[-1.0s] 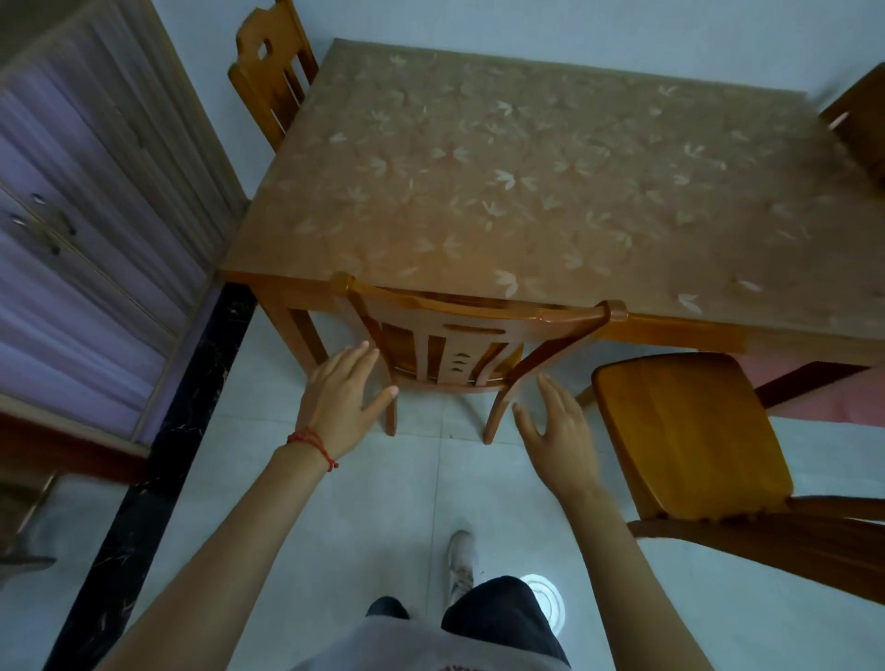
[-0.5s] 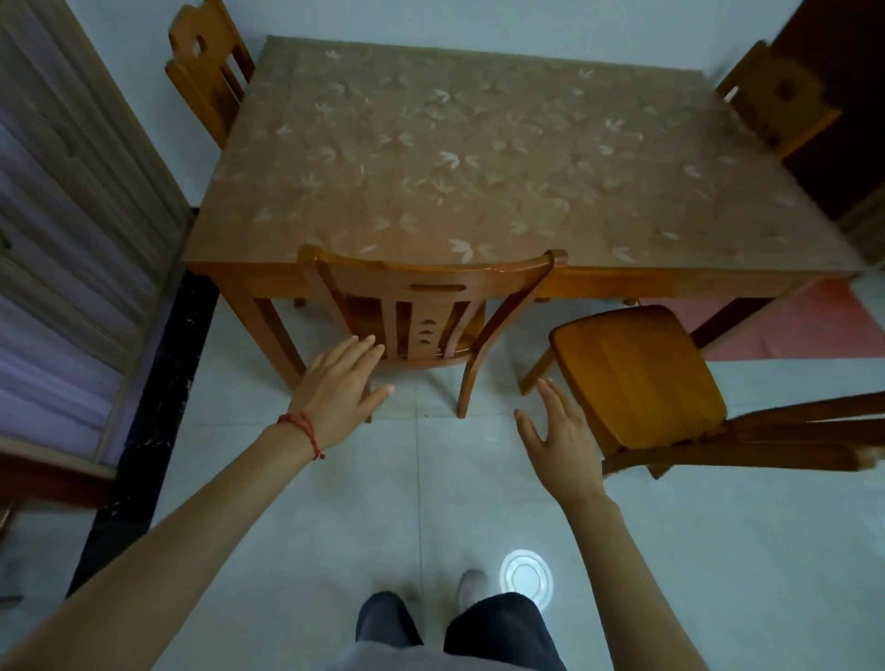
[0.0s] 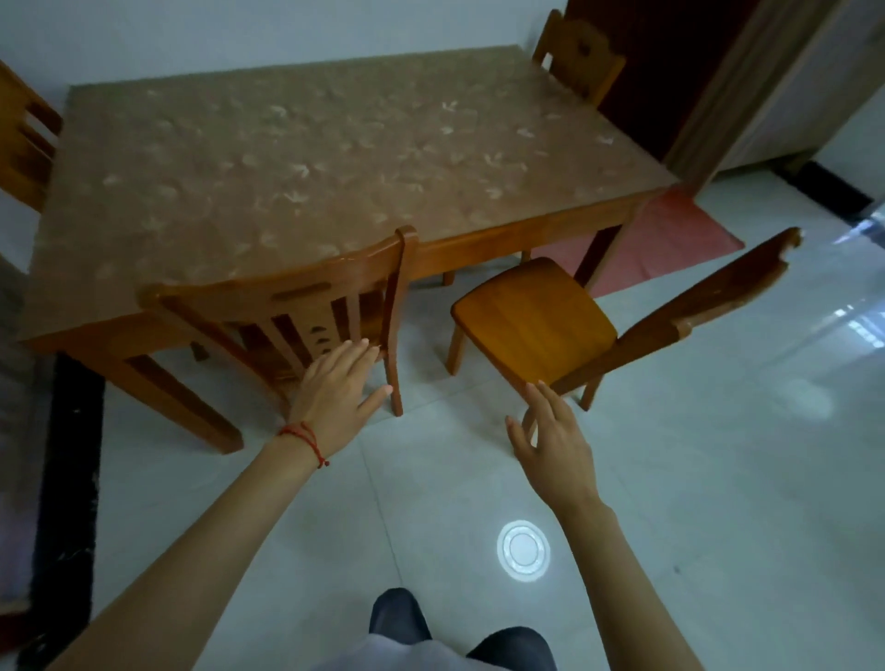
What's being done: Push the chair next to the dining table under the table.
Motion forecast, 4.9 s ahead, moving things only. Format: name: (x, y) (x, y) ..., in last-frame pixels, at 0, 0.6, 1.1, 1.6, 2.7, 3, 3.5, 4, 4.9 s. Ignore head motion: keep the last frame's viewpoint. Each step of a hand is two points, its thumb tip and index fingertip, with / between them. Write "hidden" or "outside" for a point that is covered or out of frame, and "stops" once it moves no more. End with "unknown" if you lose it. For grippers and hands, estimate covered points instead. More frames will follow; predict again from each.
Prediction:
left hand: (389, 382)/(374, 343) (665, 502)/(651, 446) outside/(874, 551) outside outside outside (849, 338)/(803, 324) (826, 336)/(781, 340) (722, 294)/(712, 313)
right hand: (503, 413)/(527, 380) (769, 589)/(803, 561) outside outside outside outside outside/(876, 302) (850, 305)/(821, 283) (767, 259)/(774, 272)

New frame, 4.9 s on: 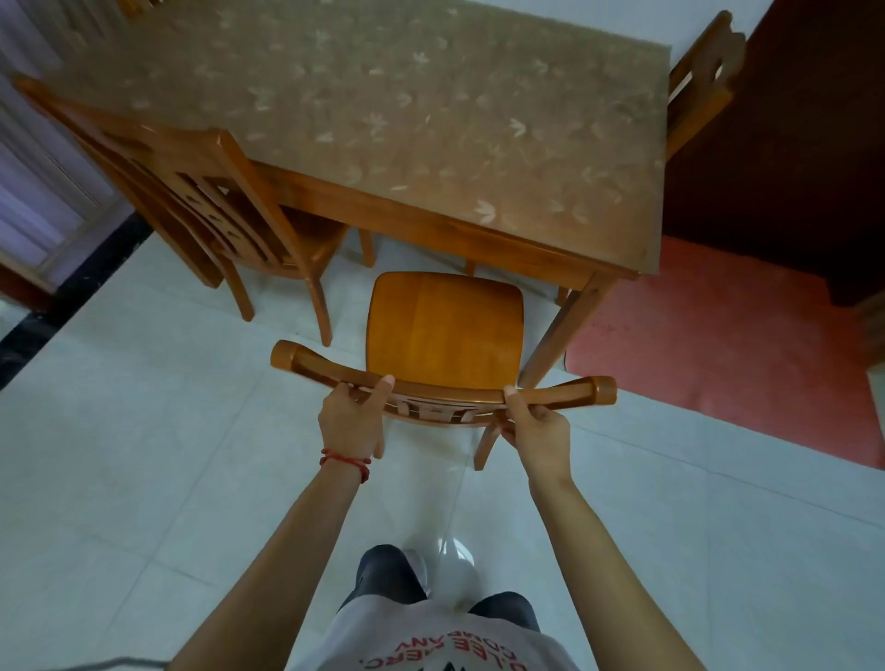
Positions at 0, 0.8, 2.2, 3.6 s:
wooden dining chair with slatted back: (442, 374) (435, 354) (432, 290) (440, 286)
left hand: (385, 370)/(376, 387) (367, 322)/(359, 349) (375, 191)/(369, 201) (367, 184)/(363, 195)
right hand: (508, 385)/(499, 405) (482, 347)/(475, 362) (459, 212)/(449, 225) (460, 209)/(449, 232)

